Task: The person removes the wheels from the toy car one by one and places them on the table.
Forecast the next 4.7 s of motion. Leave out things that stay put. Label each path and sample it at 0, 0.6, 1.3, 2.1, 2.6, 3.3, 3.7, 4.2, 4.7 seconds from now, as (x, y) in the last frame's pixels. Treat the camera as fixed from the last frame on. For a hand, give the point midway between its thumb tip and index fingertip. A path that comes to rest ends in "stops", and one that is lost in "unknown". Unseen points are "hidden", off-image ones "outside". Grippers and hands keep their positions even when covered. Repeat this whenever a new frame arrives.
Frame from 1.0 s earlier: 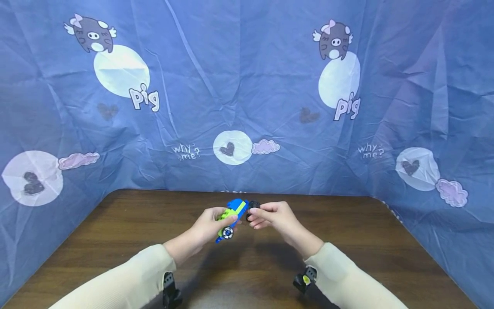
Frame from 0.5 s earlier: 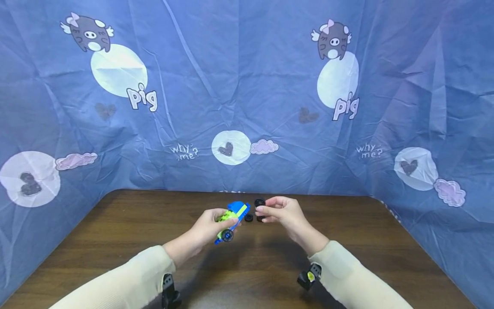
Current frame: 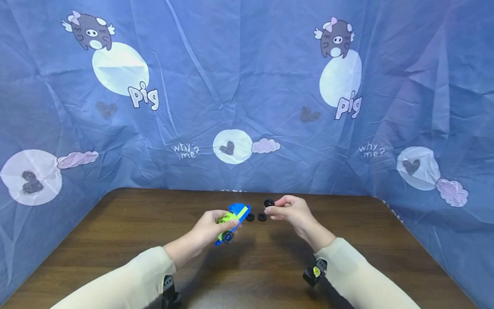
blue and green toy car: (233, 223) (234, 223) (234, 227) (232, 227) (233, 224) (236, 223) (240, 222) (243, 221) (246, 221)
black toy wheel: (269, 204) (274, 203) (274, 211) (275, 216) stops
black toy wheel: (228, 236) (228, 237) (228, 241) (227, 241) (227, 238) (234, 237) (238, 237) (241, 238) (242, 236)
right hand: (267, 205) (272, 201) (273, 208) (275, 212) (278, 213) (267, 224) (252, 231) (242, 235) (238, 238)

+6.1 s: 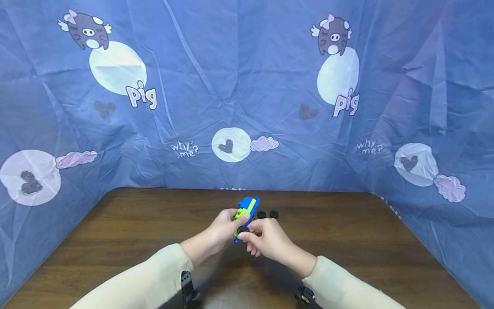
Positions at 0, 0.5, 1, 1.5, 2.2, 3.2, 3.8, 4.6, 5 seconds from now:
blue and green toy car: (245, 216) (244, 213) (245, 215) (240, 213) (232, 211) (235, 211) (233, 213) (233, 216) (235, 217)
black toy wheel: (242, 231) (245, 228) (249, 225) (260, 214) (277, 208) (286, 215) stops
left hand: (247, 214) (246, 210) (247, 211) (242, 208) (233, 206) (237, 205) (235, 207) stops
right hand: (240, 235) (241, 231) (246, 223) (260, 209) (276, 203) (283, 210) stops

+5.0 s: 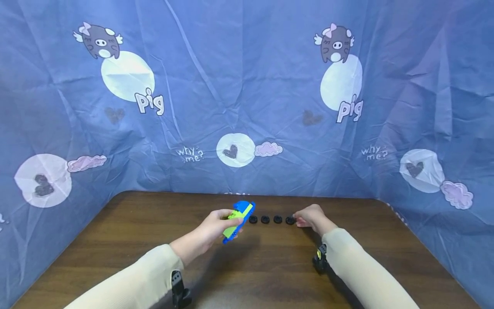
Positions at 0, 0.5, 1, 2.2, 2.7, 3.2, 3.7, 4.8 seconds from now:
blue and green toy car: (239, 221) (243, 221) (244, 221) (236, 212) (230, 209) (225, 213) (222, 223) (223, 227)
left hand: (239, 214) (242, 215) (242, 217) (230, 208) (220, 205) (216, 208) (212, 218) (211, 221)
right hand: (290, 213) (283, 209) (260, 206) (245, 203) (240, 203) (236, 210) (233, 218) (240, 220)

